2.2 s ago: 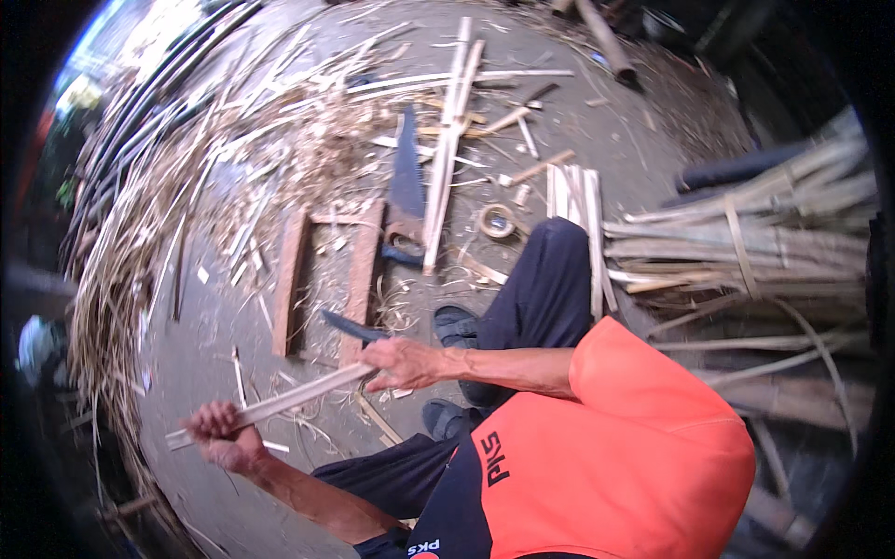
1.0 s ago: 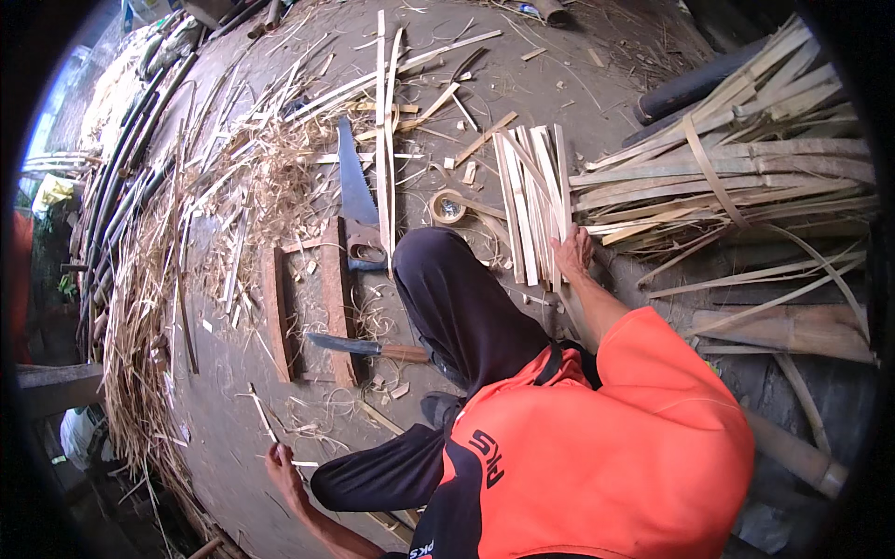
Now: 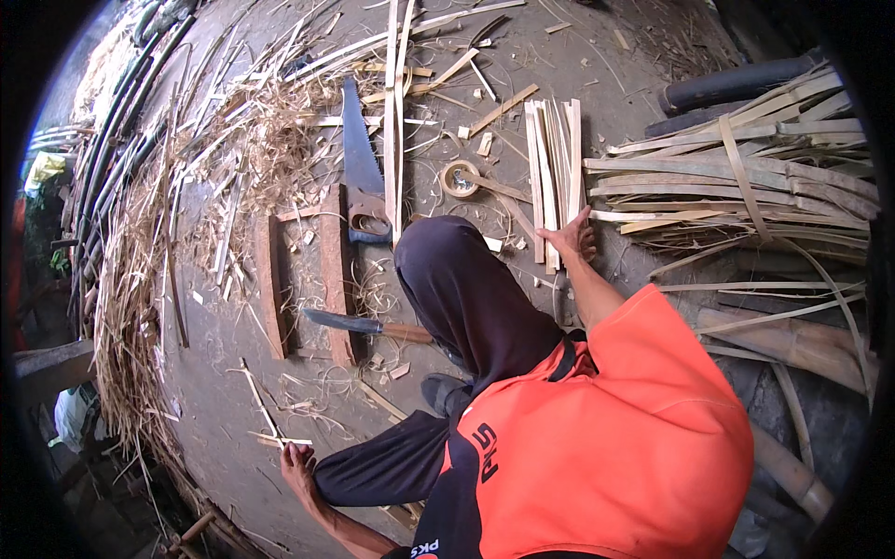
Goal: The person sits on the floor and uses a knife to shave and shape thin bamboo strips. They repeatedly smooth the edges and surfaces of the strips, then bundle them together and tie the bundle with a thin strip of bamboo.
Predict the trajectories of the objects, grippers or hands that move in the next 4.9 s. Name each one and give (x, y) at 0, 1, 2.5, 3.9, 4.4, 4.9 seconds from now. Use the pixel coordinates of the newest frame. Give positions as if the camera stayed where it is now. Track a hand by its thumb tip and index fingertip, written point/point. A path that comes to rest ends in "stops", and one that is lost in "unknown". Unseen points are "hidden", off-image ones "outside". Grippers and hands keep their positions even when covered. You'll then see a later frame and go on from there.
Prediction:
bundle of bamboo slats: (557, 179) (527, 178) (548, 133) (311, 439) (307, 471) (263, 476)
left hand: (290, 443)/(292, 440) (288, 442)/(291, 440) (263, 414)/(257, 402) (400, 386)/(367, 378) (384, 388)/(349, 384) (350, 390)/(332, 386)
right hand: (547, 234)/(593, 209) (523, 234)/(550, 216) (557, 210)/(564, 177) (380, 425)/(326, 392) (383, 413)/(347, 398) (336, 425)/(299, 382)

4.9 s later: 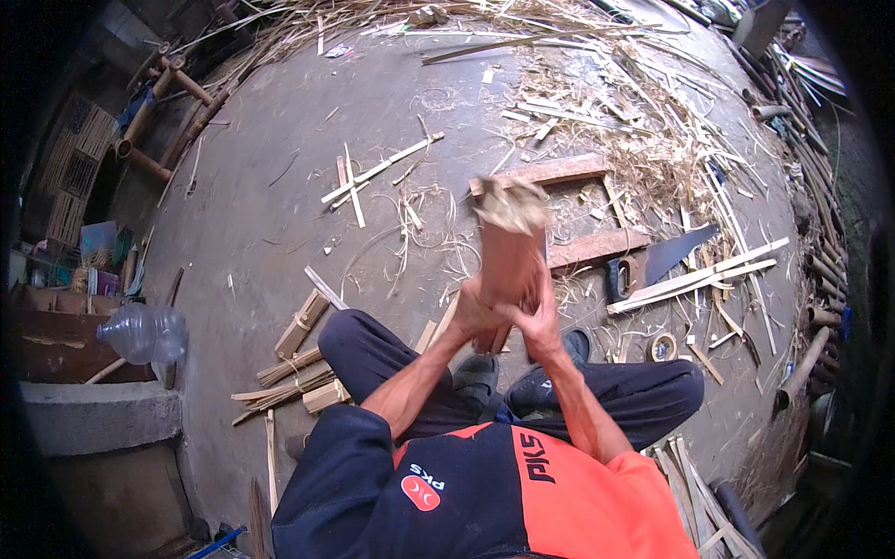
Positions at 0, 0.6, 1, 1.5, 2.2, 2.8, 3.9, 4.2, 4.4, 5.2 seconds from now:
bundle of bamboo slats: (509, 263) (494, 303) (507, 312) (505, 286) (502, 247) (457, 202) (398, 291) (400, 314) (414, 314) (367, 214)
left hand: (519, 306)/(507, 279) (484, 296)/(508, 281) (495, 296)/(518, 288) (494, 270)/(513, 263) (506, 240)/(515, 203) (457, 220)/(462, 185) (369, 332)/(357, 295) (390, 336)/(377, 303) (404, 328)/(399, 290) (389, 258)/(360, 233)
right hand: (498, 306)/(528, 253) (589, 262)/(585, 245) (598, 271)/(598, 259) (495, 363)/(518, 311) (492, 326)/(494, 286) (458, 324)/(507, 243) (546, 364)/(549, 344) (545, 357)/(547, 344) (551, 357)/(553, 341) (580, 327)/(581, 318)

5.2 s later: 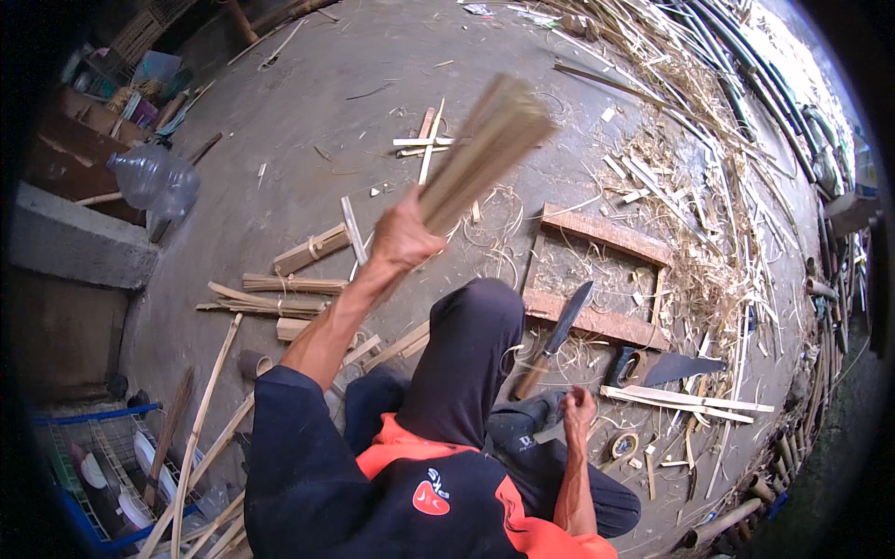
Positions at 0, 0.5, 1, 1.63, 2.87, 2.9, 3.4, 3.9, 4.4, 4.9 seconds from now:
bundle of bamboo slats: (447, 189) (430, 263) (429, 267) (519, 211) (558, 349) (553, 355) (525, 376) (527, 378) (527, 374) (543, 369)
thin bamboo tying strip: (531, 130) (531, 130) (540, 148) (615, 254) (580, 370) (574, 375) (549, 382) (540, 376) (540, 378) hidden
left hand: (446, 244)/(429, 202) (430, 278)/(419, 256) (430, 280)/(421, 259) (487, 244)/(518, 191) (555, 365)/(581, 343) (551, 370)/(575, 349) (518, 385)/(544, 358) (519, 385)/(548, 359) (509, 367)/(519, 356) (523, 367)/(554, 345)
right hand: (570, 392)/(574, 384) (532, 176)/(532, 162) (535, 167)/(538, 165) (612, 273)/(607, 275) (580, 372)/(560, 385) (570, 377)/(553, 388) (539, 390)/(531, 403) (523, 385)/(523, 394) (525, 379)/(517, 393) (527, 373)/(528, 378)

